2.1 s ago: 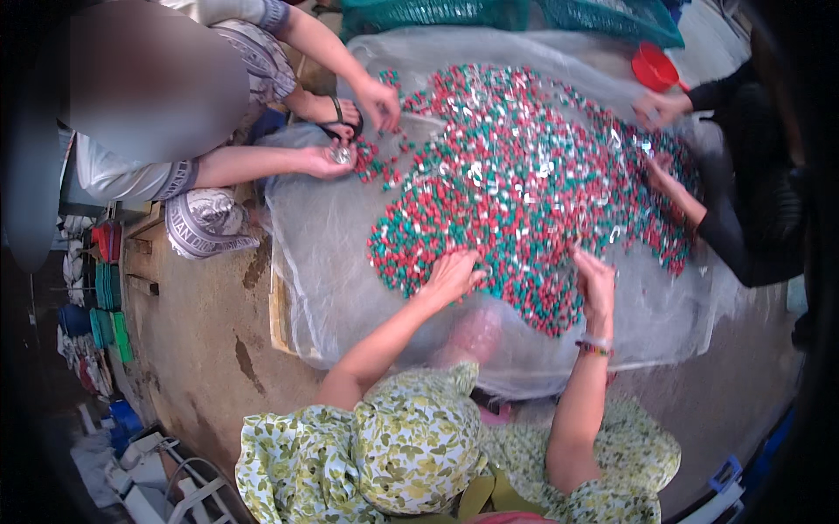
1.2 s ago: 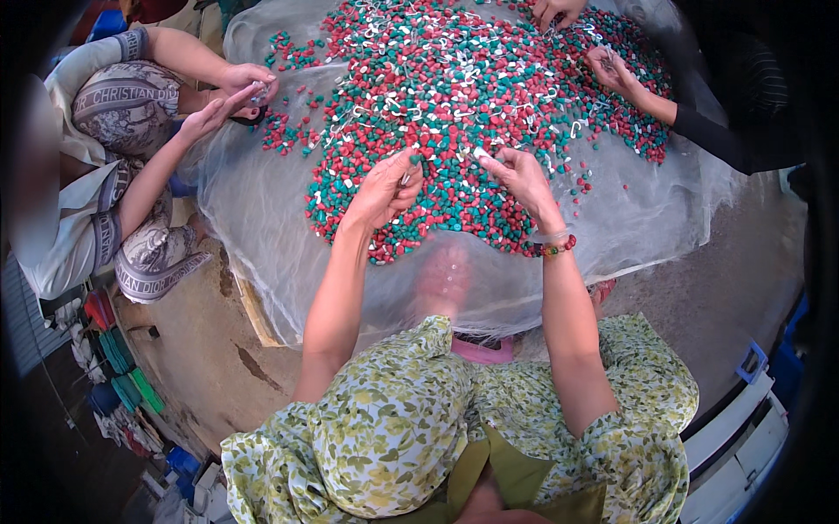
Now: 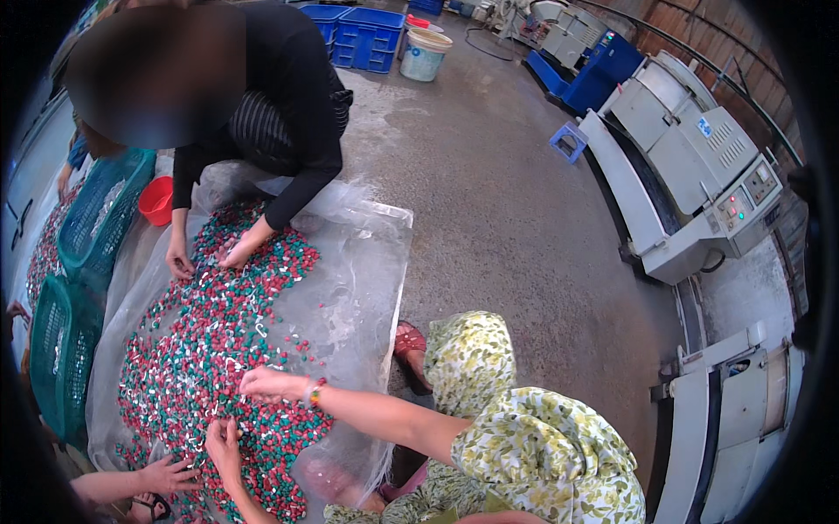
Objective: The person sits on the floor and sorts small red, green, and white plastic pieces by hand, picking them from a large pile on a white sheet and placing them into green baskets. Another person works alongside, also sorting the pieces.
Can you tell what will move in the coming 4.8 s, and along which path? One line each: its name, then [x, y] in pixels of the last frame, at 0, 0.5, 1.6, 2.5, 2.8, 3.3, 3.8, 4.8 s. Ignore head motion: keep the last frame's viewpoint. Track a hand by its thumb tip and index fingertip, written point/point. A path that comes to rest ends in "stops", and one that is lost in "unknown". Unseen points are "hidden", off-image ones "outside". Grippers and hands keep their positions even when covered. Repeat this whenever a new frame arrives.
bunch of small silver hooks: hidden hidden hidden hidden [253, 400] [262, 403] [270, 405] hidden
left hand: [229, 421]/[228, 431] [192, 448]/[190, 428] [236, 404]/[220, 400] [225, 440]/[230, 448] [255, 438]/[241, 434] [212, 447]/[230, 452] [223, 439]/[232, 438] [228, 437]/[233, 436]
right hand: [244, 390]/[246, 395] [270, 414]/[271, 410] [265, 407]/[264, 404] [252, 396]/[263, 393] [232, 397]/[229, 407] [252, 430]/[254, 428] [253, 393]/[256, 399] [247, 418]/[256, 418]

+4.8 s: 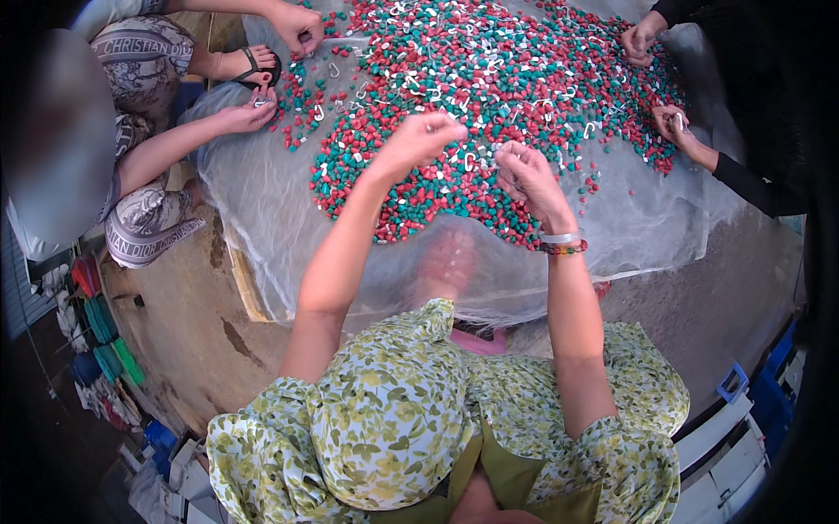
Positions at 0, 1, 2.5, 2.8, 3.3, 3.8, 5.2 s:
bunch of small silver hooks: hidden [412, 123] [435, 133] [437, 122] [458, 130] [448, 77] hidden
bunch of small silver hooks: hidden hidden [506, 130] [513, 137] [530, 132] hidden hidden
left hand: [458, 134]/[457, 138] [435, 90]/[439, 101] [442, 106]/[454, 110] [427, 80]/[464, 91] [431, 87]/[475, 94] [429, 48]/[454, 36] [460, 130]/[463, 126]
right hand: [499, 153]/[500, 162] [477, 144]/[485, 153] [495, 133]/[506, 129] [504, 139]/[504, 117] [536, 103]/[518, 94] [524, 126]/[511, 103] [483, 159]/[478, 150]

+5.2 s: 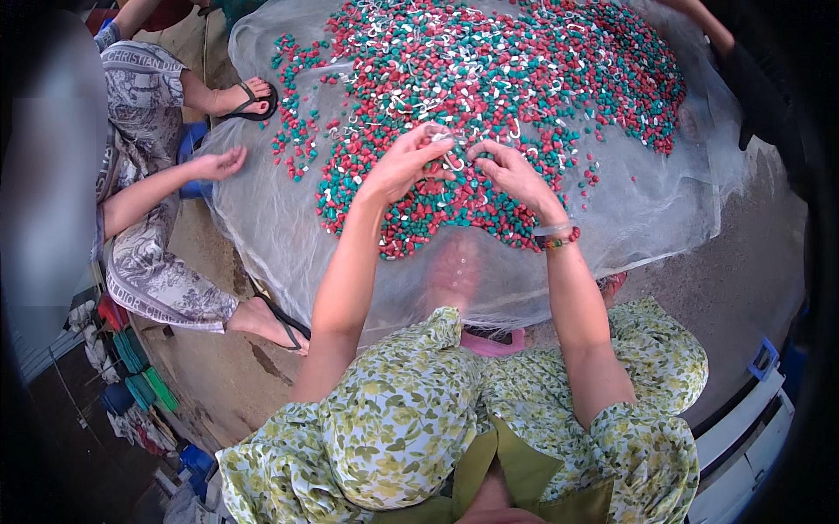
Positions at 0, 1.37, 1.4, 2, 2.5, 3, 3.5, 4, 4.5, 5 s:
bunch of small silver hooks: hidden hidden hidden hidden hidden [503, 150] hidden hidden hidden [540, 160]
left hand: [448, 141]/[452, 136] [421, 150]/[423, 144] [420, 148]/[421, 140] [446, 172]/[439, 167] [445, 169]/[441, 164] [394, 145]/[406, 150] [395, 155]/[395, 157] [442, 161]/[447, 171] [456, 159]/[458, 165] [415, 153]/[428, 157]
right hand: [477, 165]/[472, 157] [473, 158]/[469, 150] [466, 162]/[464, 153] [464, 163]/[465, 165] [461, 157]/[455, 159] [495, 117]/[482, 126] [458, 148]/[467, 147] [477, 164]/[476, 160] [493, 162]/[493, 159] [533, 137]/[519, 141]

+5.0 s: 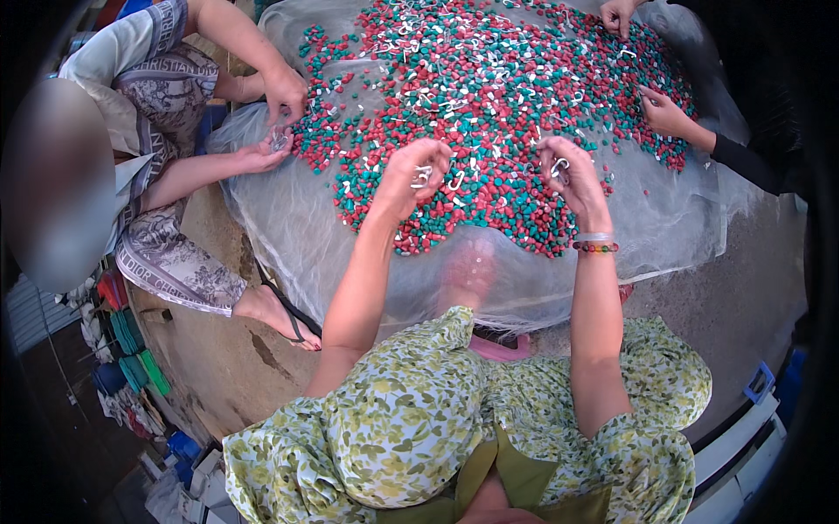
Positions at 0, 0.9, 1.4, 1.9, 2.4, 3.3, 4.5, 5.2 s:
bunch of small silver hooks: [421, 177] [406, 178] [396, 179] hidden hidden hidden [407, 178] hidden
bunch of small silver hooks: [558, 168] [540, 165] [528, 164] [493, 191] hidden hidden hidden hidden
left hand: [439, 151]/[450, 156] [443, 154]/[431, 168] [393, 146]/[395, 165] [489, 180]/[464, 147] [477, 183]/[455, 145] [449, 169]/[436, 161] [408, 161]/[415, 149] [447, 166]/[441, 165]
right hand: [552, 145]/[539, 148] [525, 153]/[529, 168] [526, 134]/[511, 132] [494, 147]/[478, 148] [475, 154]/[472, 161] [499, 151]/[486, 149] [524, 145]/[516, 150] [496, 158]/[485, 151]

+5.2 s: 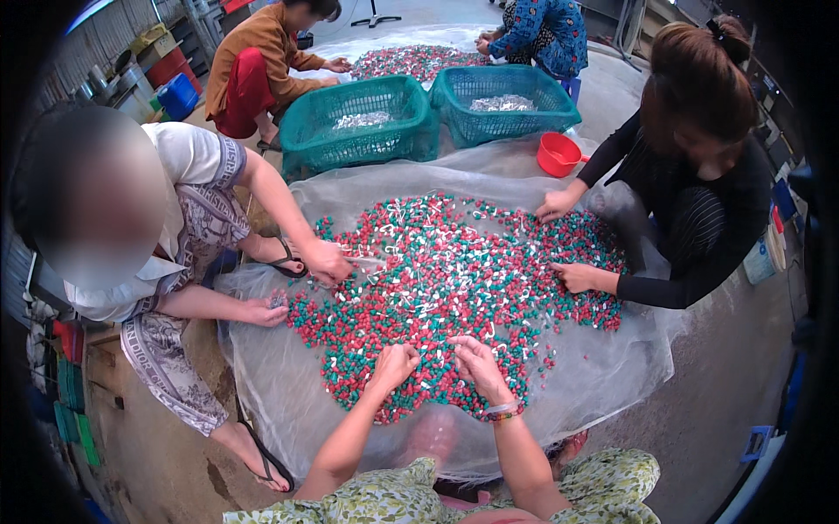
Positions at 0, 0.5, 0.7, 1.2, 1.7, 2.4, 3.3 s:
left hand: [418, 354]/[413, 352] [461, 390]/[471, 374] [454, 368]/[462, 345] [396, 338]/[397, 319] [464, 361]/[475, 347] [427, 325]/[429, 315] [446, 346]/[450, 339]
right hand: [458, 348]/[450, 343] [454, 355]/[430, 352] [464, 353]/[447, 349] [554, 119]/[529, 108] [538, 310]/[536, 296] [495, 353]/[501, 347] [512, 337]/[514, 327]

